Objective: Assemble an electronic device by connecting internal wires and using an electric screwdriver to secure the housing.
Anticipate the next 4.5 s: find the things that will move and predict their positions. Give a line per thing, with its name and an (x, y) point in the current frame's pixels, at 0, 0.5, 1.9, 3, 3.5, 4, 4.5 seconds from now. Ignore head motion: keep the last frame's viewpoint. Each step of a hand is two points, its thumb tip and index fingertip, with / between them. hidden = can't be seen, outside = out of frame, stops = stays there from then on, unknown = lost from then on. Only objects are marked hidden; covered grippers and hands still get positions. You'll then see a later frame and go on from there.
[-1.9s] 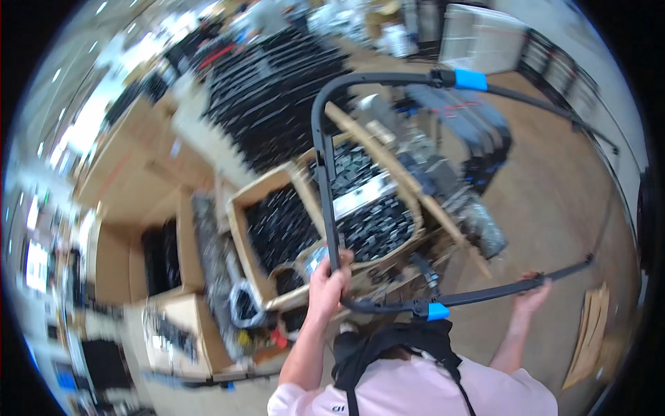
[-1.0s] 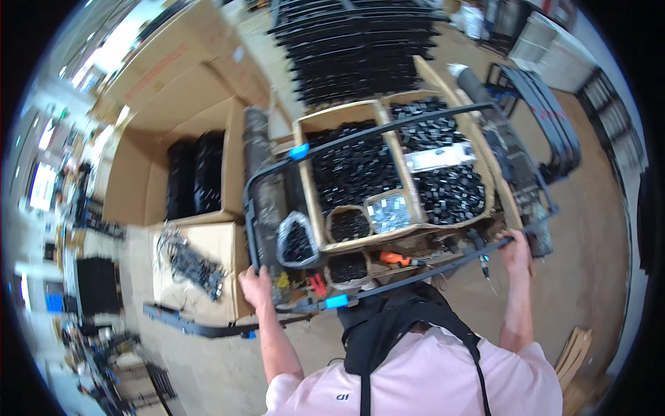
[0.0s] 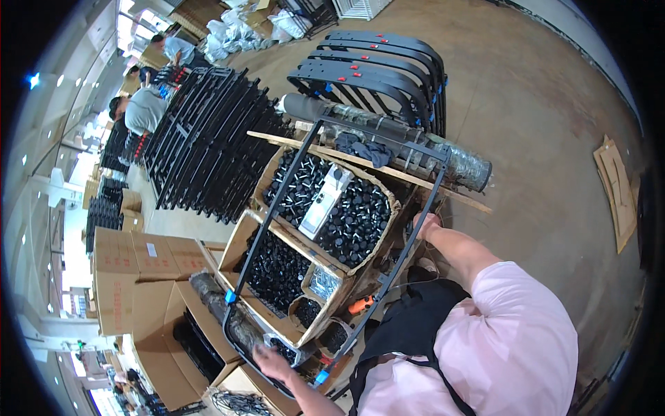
pneumatic drill with air hose: (418, 223) (474, 220) (472, 145) (427, 132) (302, 91) stops
left hand: (262, 348)/(256, 346) (394, 204)/(393, 193) (455, 129)/(459, 129) (416, 99)/(425, 106) (288, 81)/(299, 83) (287, 87)/(297, 88) (287, 91)/(297, 91)
right hand: (417, 232)/(421, 229) (475, 233)/(481, 226) (468, 164)/(477, 170) (421, 137)/(432, 143) (303, 101)/(314, 103) (301, 102)/(311, 104) (307, 107)/(317, 109)

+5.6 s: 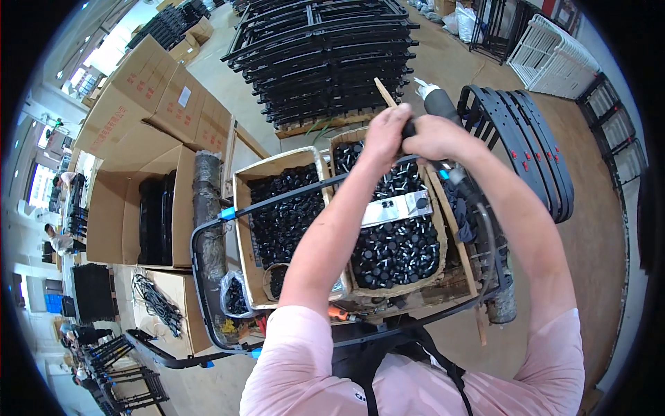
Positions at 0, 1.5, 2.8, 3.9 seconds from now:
pneumatic drill with air hose: (421, 142) (333, 173) (384, 357) (380, 368)
left hand: (405, 104)/(413, 115) (312, 142)/(324, 146) (374, 335)/(387, 329) (373, 355)/(380, 349)
right hand: (410, 147)/(419, 152) (319, 180)/(327, 183) (374, 357)/(396, 357) (372, 372)/(383, 366)

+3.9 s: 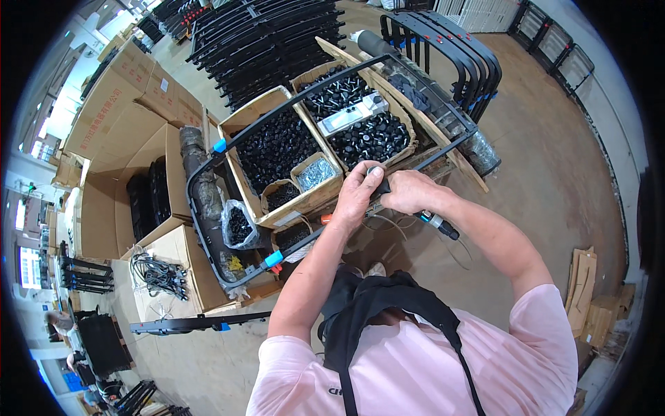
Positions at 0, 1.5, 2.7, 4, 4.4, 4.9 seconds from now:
pneumatic drill with air hose: (395, 194) (260, 203) (244, 185) (242, 184) (242, 185) (251, 181)
left hand: (380, 170)/(385, 169) (253, 186)/(264, 194) (237, 171)/(239, 185) (239, 169)/(233, 185) (239, 173)/(232, 187) (248, 168)/(238, 181)
right hand: (389, 200)/(398, 202) (274, 213)/(257, 188) (254, 192)/(245, 171) (251, 193)/(244, 179) (251, 196)/(244, 182) (261, 191)/(254, 170)

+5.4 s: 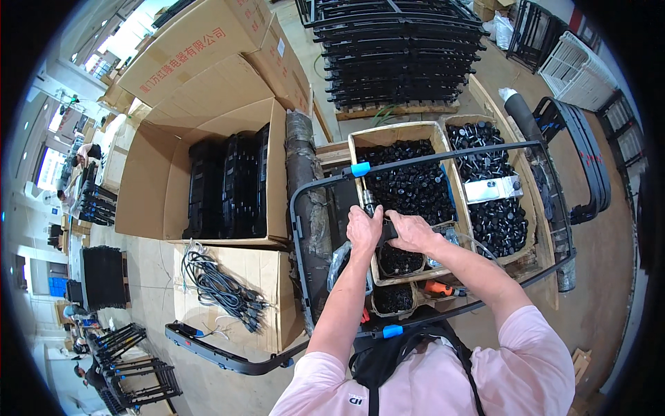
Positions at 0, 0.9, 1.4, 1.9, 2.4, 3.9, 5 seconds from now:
pneumatic drill with air hose: (379, 224) (378, 215) (381, 220) (381, 223) (397, 313) (387, 357) (384, 360)
left hand: (381, 208)/(361, 214) (381, 199)/(358, 207) (383, 203)/(360, 210) (384, 209)/(360, 214) (396, 301)/(388, 299) (386, 348)/(379, 349) (383, 351)/(378, 354)
right hand: (391, 242)/(391, 215) (390, 235)/(388, 211) (390, 238)/(387, 219) (392, 244)/(387, 222) (410, 334)/(406, 313) (396, 374)/(399, 352) (395, 377)/(394, 366)

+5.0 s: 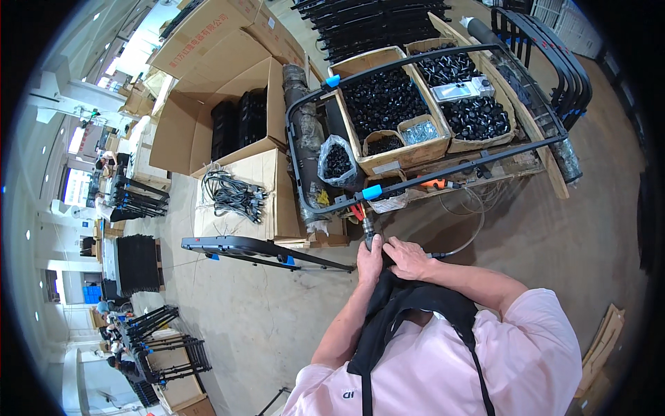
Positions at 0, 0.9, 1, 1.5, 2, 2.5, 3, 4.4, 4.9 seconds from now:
pneumatic drill with air hose: (379, 248) (391, 243) (391, 243) (391, 239) (391, 234) (391, 239) (398, 251) (504, 175) (523, 147)
left hand: (377, 236)/(376, 246) (389, 233)/(387, 243) (389, 232)/(387, 243) (391, 227)/(385, 237) (390, 222)/(382, 232) (392, 227)/(385, 237) (399, 237)/(393, 247) (452, 144)/(452, 143) (466, 124)/(458, 121)
right hand: (393, 267)/(390, 252) (405, 266)/(404, 240) (404, 266)/(404, 240) (406, 262)/(404, 230) (404, 256)/(401, 234) (407, 260)/(402, 245) (412, 268)/(410, 252) (504, 177)/(511, 168) (522, 175)/(519, 173)

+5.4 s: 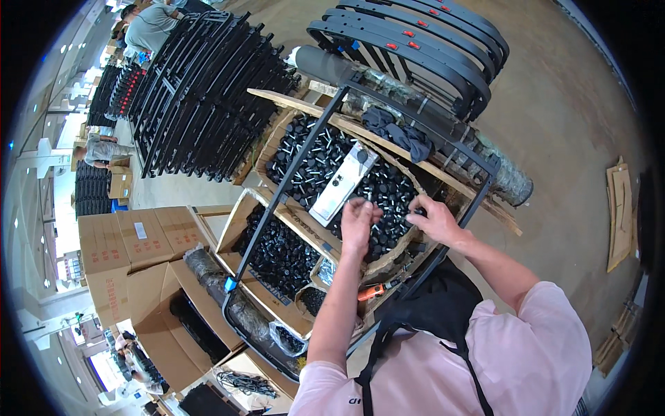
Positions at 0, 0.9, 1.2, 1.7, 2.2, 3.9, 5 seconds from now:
black threaded knob foot: (369, 206) (336, 90) stops
black threaded knob foot: (418, 213) (460, 218) (465, 215) (493, 206) (500, 191) (495, 182) (495, 182)
left hand: (368, 201)/(366, 198) (335, 94)/(336, 82) (340, 94)/(343, 84) (335, 89)/(340, 81) (334, 89)/(339, 81) (339, 86)/(339, 78) (343, 85)/(337, 79)
right hand: (411, 220)/(412, 209) (460, 228)/(457, 214) (467, 224)/(463, 210) (493, 216)/(492, 202) (502, 201)/(501, 186) (506, 193)/(506, 183) (503, 196)/(505, 185)

